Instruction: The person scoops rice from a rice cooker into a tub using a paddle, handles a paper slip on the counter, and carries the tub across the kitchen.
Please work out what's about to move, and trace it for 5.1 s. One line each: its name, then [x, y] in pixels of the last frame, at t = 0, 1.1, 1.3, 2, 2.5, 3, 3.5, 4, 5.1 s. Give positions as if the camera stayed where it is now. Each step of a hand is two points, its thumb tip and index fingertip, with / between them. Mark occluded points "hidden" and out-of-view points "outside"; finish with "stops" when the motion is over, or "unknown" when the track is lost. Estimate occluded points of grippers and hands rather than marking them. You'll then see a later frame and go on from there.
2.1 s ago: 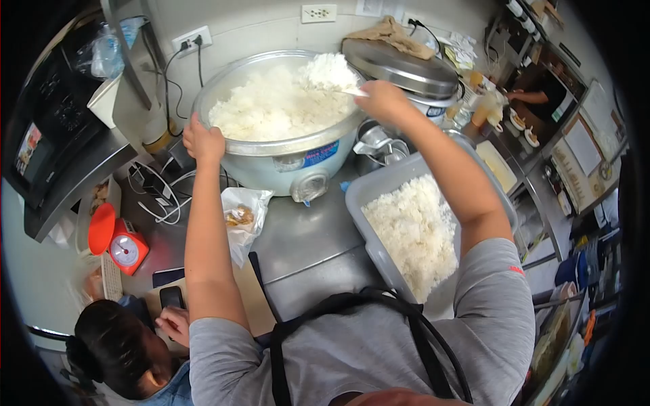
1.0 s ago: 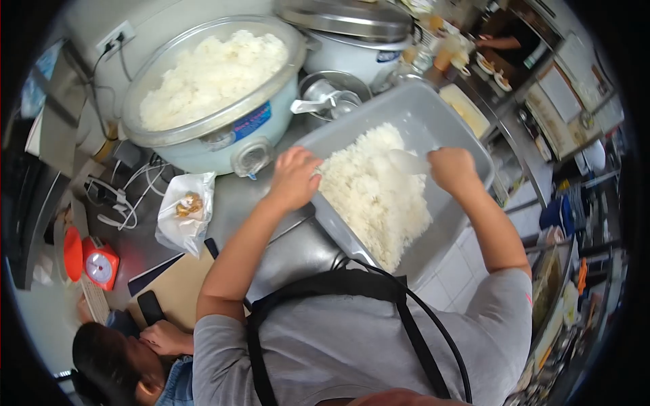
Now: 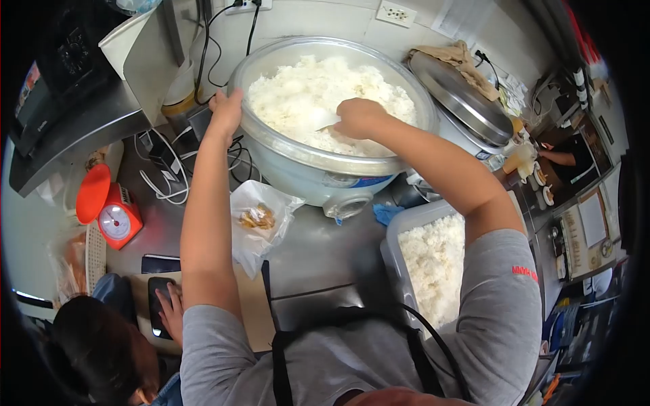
white plastic rice paddle: [327, 124] [331, 110] [355, 112] [487, 251] [447, 268] [444, 274] [458, 267] [458, 288] [356, 129]
left hand: [238, 87]/[219, 89] [239, 92]/[211, 84] [264, 80]/[249, 71] [459, 220]/[457, 214] [366, 227]/[365, 220] [350, 245]/[348, 243] [421, 253]/[422, 244] [417, 239]/[419, 236] [231, 104]/[210, 99]
right hand: [340, 129]/[348, 123] [340, 123]/[350, 113] [368, 127]/[378, 116] [495, 262]/[499, 256] [464, 295]/[456, 275] [461, 295]/[452, 282] [475, 277]/[467, 271] [483, 299]/[470, 288] [392, 125]/[383, 122]

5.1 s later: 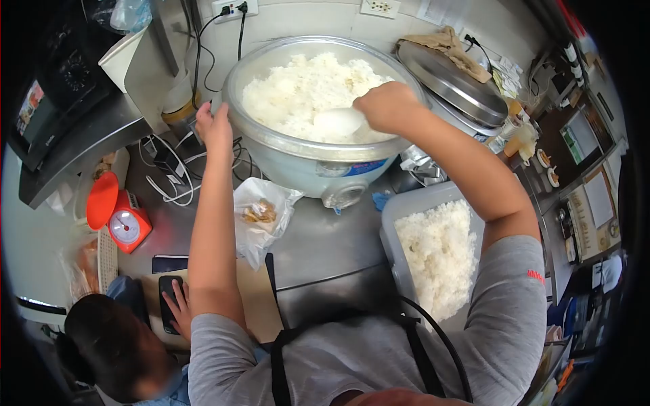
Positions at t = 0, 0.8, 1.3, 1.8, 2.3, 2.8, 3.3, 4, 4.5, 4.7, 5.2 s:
white plastic rice paddle: [343, 120] [333, 122] [337, 99] [456, 136] [456, 125] [350, 54] [340, 81] [333, 133] [355, 95] [451, 148] [471, 127]
left hand: [225, 107]/[206, 104] [231, 98]/[207, 92] [235, 82]/[214, 76] [382, 112]/[394, 96] [422, 218]/[422, 211] [266, 87]/[248, 73] unknown
right hand: [377, 113]/[369, 111] [343, 126]/[348, 132] [348, 100]/[343, 103] [472, 148]/[464, 150] [489, 149]/[482, 129] [366, 55]/[364, 52] [358, 86]/[354, 83] [349, 133]/[346, 132] [371, 99]/[365, 96] [466, 157]/[457, 158] [505, 141]/[494, 125]

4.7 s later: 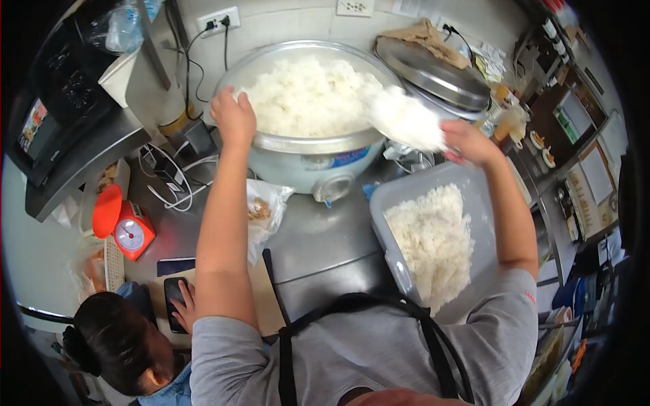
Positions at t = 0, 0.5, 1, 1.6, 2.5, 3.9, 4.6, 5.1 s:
white plastic rice paddle: [425, 130] [444, 109] [362, 88] [357, 117] [316, 95] [280, 115] [323, 97] [470, 204]
right hand: [440, 137]/[432, 140] [479, 118]/[467, 104] [381, 83]/[382, 82] [377, 112]/[376, 110] [326, 101]/[326, 105] [296, 118]/[286, 113] [341, 101]/[332, 102] [485, 207]/[472, 199]

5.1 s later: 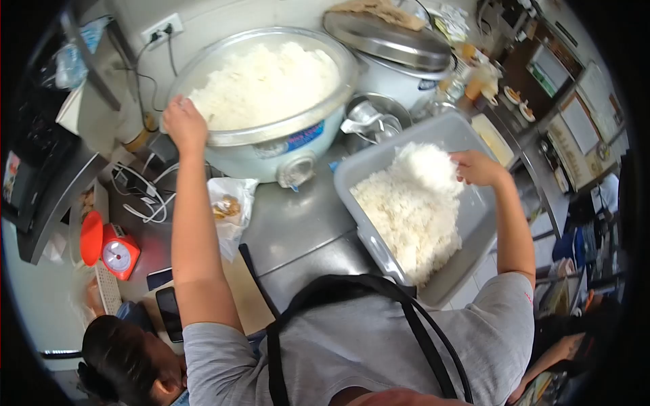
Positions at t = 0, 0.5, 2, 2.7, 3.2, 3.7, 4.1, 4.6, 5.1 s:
white plastic rice paddle: [443, 166] [300, 58] [297, 64] [451, 191] [414, 189] [433, 190] [338, 50] [255, 81] [263, 116]
right hand: [459, 167]/[444, 161] [335, 52]/[315, 45] [312, 68]/[314, 71] [482, 206]/[468, 192] [442, 191]/[429, 185] [443, 181]/[442, 176] [375, 51]/[364, 42] [270, 74]/[264, 73] [276, 117]/[281, 116]

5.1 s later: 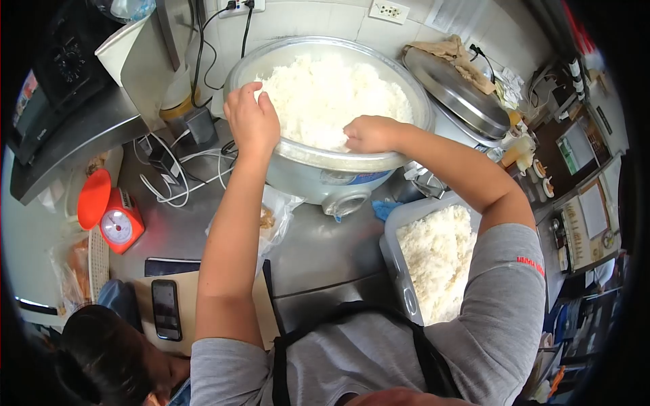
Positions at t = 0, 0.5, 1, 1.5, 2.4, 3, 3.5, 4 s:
white plastic rice paddle: [337, 138] [361, 118] [497, 216] [483, 264] [483, 278] [485, 278] [507, 192] [329, 68]
left hand: [264, 97]/[259, 86] [262, 97]/[256, 86] [262, 94]/[255, 84] [397, 160]/[387, 151] [426, 259]/[421, 255] [422, 257]/[418, 255] [410, 280]/[412, 269] [258, 88]/[240, 73]
right hand: [352, 145]/[355, 145] [382, 123]/[379, 123] [509, 233]/[498, 219] [506, 284]/[497, 269] [502, 294]/[493, 280] [499, 293]/[491, 286] [531, 209]/[528, 203] [354, 74]/[352, 69]

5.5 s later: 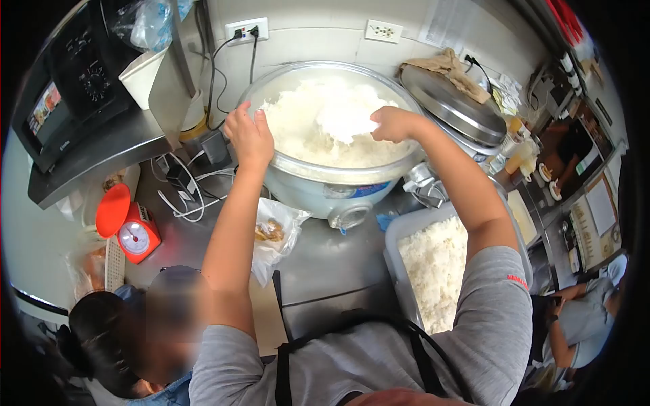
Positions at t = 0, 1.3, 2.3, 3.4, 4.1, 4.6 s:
white plastic rice paddle: [362, 122] [414, 119] [367, 146] [369, 130] [481, 252] [452, 266]
left hand: [262, 113]/[247, 103] [277, 119]/[263, 110] [283, 118]/[268, 108] [280, 120]/[268, 109] [281, 116]/[265, 108] [420, 153]/[421, 140]
right hand: [376, 138]/[381, 134] [446, 131]/[442, 128] [384, 148]/[389, 147] [386, 139]/[387, 140] [500, 263]/[496, 250] [475, 282]/[467, 270]

